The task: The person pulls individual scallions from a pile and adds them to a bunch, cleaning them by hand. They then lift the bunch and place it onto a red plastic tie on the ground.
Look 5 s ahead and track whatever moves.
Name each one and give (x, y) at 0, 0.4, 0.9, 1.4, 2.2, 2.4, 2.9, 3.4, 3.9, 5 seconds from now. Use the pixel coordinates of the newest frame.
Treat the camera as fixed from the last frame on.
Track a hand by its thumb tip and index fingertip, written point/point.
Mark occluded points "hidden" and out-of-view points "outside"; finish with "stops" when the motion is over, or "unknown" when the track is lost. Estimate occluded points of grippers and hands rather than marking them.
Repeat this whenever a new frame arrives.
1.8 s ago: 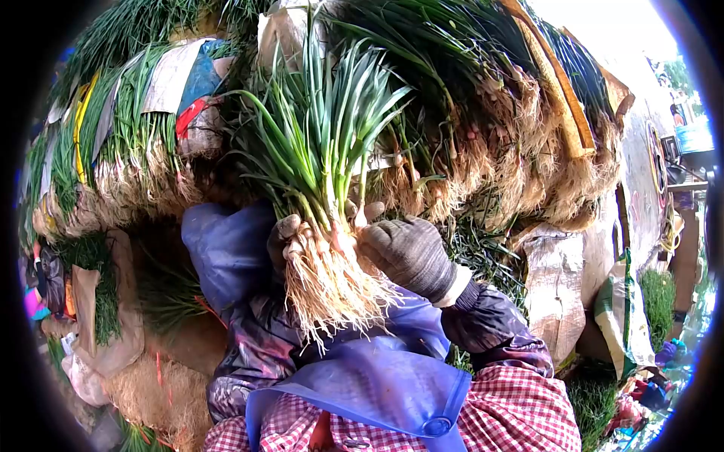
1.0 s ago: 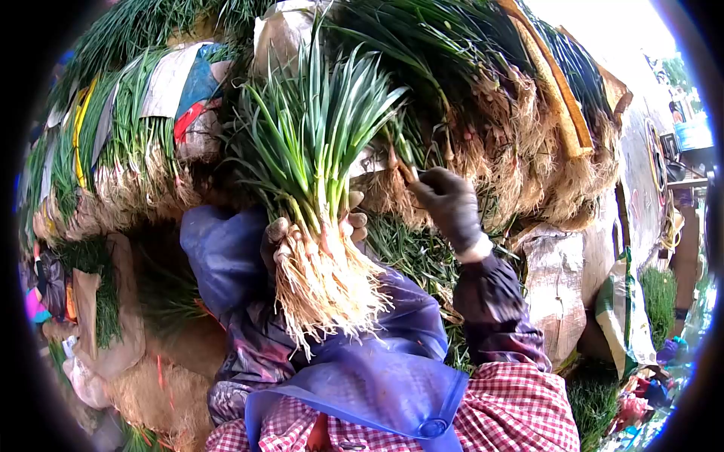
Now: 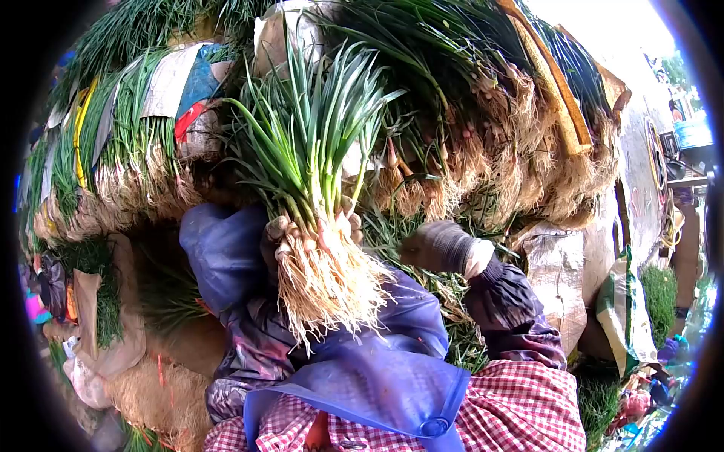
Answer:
large bunch of scallions: (317, 203) (313, 201) (329, 201) (174, 221) (77, 392) hidden (62, 367) (73, 372) (102, 372) (181, 304)
left hand: (254, 263)/(260, 181) (250, 263)/(257, 178) (289, 269)/(296, 182) (200, 403)/(211, 163) outside/(83, 298) (167, 446)/(102, 308) (155, 427)/(112, 322) (117, 387)/(91, 333) (121, 383)/(114, 357) (205, 306)/(210, 306)
right hand: (403, 260)/(407, 249) (368, 192)/(377, 190) (374, 214)/(372, 184) (305, 216)/(317, 134) (186, 345)/(183, 317) (257, 233)/(279, 265) (151, 270)/(158, 273) (187, 374)/(200, 375) (273, 138)/(269, 151) (352, 139)/(354, 152)

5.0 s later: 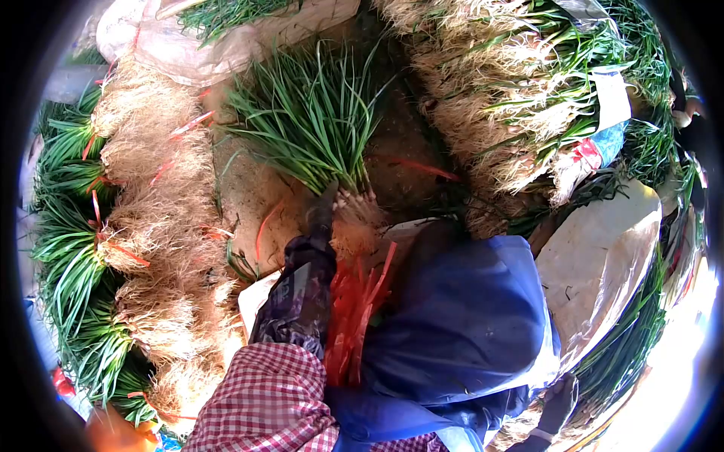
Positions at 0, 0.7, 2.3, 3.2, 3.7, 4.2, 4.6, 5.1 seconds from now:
smaller bunch of scallions: hidden hidden (558, 413) (556, 401) (550, 404) (543, 413) (551, 406) (568, 411)
left hand: (329, 183)/(329, 185) (318, 178)/(312, 173) (546, 415)/(534, 429) (545, 412)/(536, 416) (538, 416)/(530, 418) (530, 427)/(524, 425) (536, 419)/(528, 420) (548, 429)/(536, 427)
right hand: (576, 378)/(566, 376) (521, 424)/(526, 415) (498, 417)/(503, 412) (537, 428)/(536, 426) (539, 407)/(537, 409) (558, 419)/(560, 413) (558, 427)/(556, 425) (577, 395)/(576, 389)

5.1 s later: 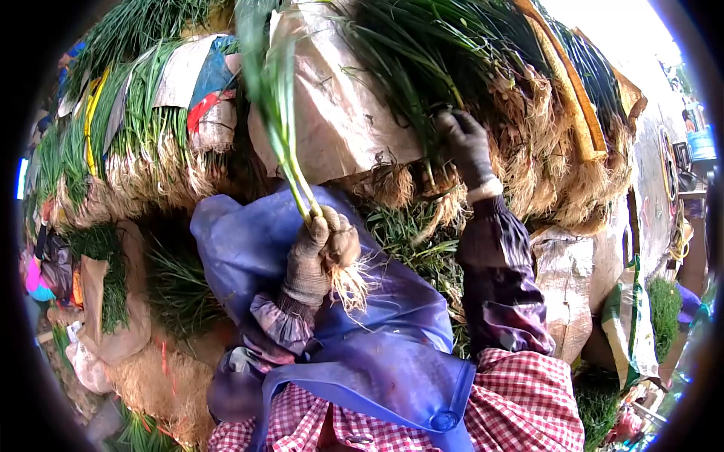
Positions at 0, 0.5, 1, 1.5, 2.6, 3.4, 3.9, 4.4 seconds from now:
smaller bunch of scallions: (301, 186) (341, 190) (353, 198) (349, 199) (356, 189) (360, 192) (342, 192) (338, 186)
left hand: (320, 222)/(338, 232) (380, 210)/(381, 233) (382, 218)/(391, 225) (374, 216)/(382, 227) (392, 220)/(393, 216) (382, 214)/(386, 219) (362, 235)/(371, 218) (361, 207)/(370, 198)
right hand: (433, 121)/(433, 120) (398, 165)/(395, 164) (396, 150)/(396, 149) (439, 150)/(436, 160) (406, 206)/(410, 201) (401, 206)/(401, 194) (431, 163)/(438, 161) (420, 186)/(431, 183)

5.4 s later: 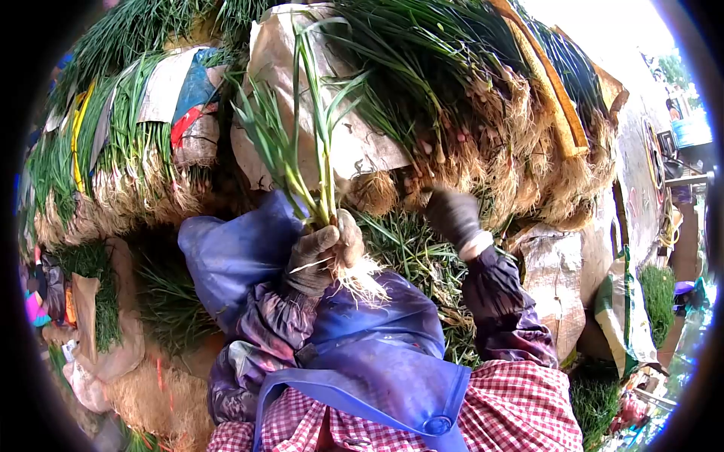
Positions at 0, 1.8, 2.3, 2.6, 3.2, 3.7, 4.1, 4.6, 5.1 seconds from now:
smaller bunch of scallions: (317, 194) (323, 192) (334, 189) (291, 180) (333, 175) (319, 172) (334, 183) stops
left hand: (333, 228)/(347, 233) (343, 213)/(354, 211) (363, 228)/(361, 228) (304, 209)/(322, 215) (352, 205)/(367, 204) (341, 193)/(356, 206) (359, 202)/(367, 206) (369, 213)/(368, 209) (345, 215)/(357, 205)
right hand: (413, 206)/(432, 196) (391, 222)/(399, 220) (332, 83)/(333, 84) (429, 190)/(426, 197) (386, 147)/(391, 144) (392, 158)/(408, 153) (409, 184)/(404, 184) (372, 163)/(375, 166) (397, 158)/(385, 164)

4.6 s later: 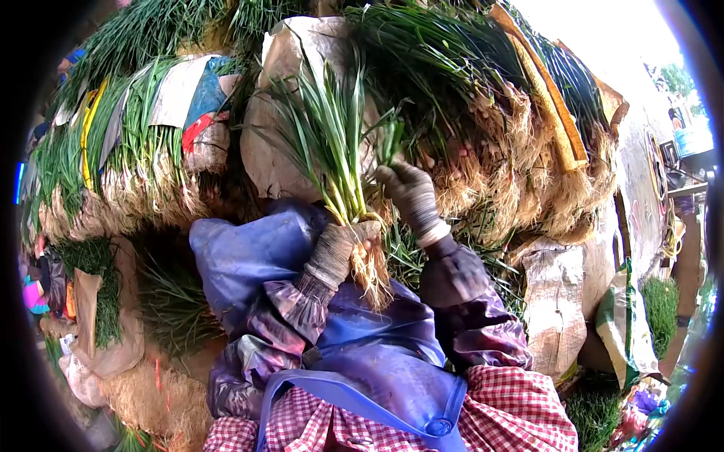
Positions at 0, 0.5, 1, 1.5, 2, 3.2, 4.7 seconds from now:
smaller bunch of scallions: (345, 198) (342, 197) (330, 195) (331, 195) (340, 201) (351, 205) (332, 199)
left hand: (374, 223)/(374, 220) (352, 225)/(363, 216) (349, 228)/(368, 220) (355, 222)/(362, 216) (347, 225)/(360, 215) (378, 230)/(377, 229) (353, 220)/(360, 214)
right hand: (378, 176)/(381, 179) (403, 171)/(391, 177) (432, 278)/(438, 273) (418, 161)/(420, 163) (389, 161)/(364, 162) (413, 209)/(409, 205) (405, 181)/(414, 171)

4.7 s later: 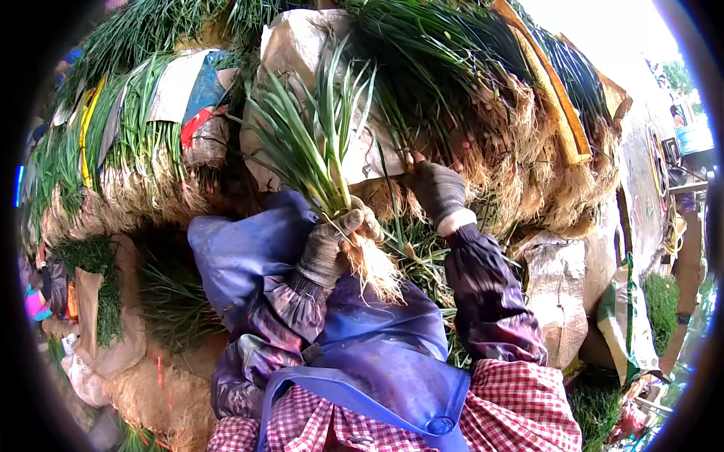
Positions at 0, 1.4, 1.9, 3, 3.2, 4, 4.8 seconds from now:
left hand: (355, 213)/(362, 207) (348, 226)/(353, 219) (346, 223)/(347, 220) (358, 217)/(364, 216) (361, 217)/(374, 209) (349, 224)/(368, 214) (333, 229)/(354, 209)
right hand: (407, 173)/(417, 164) (396, 231)/(390, 217) (389, 152)/(383, 154) (384, 225)/(394, 208) (401, 231)/(405, 220) (378, 208)/(378, 201) (420, 255)/(423, 246)

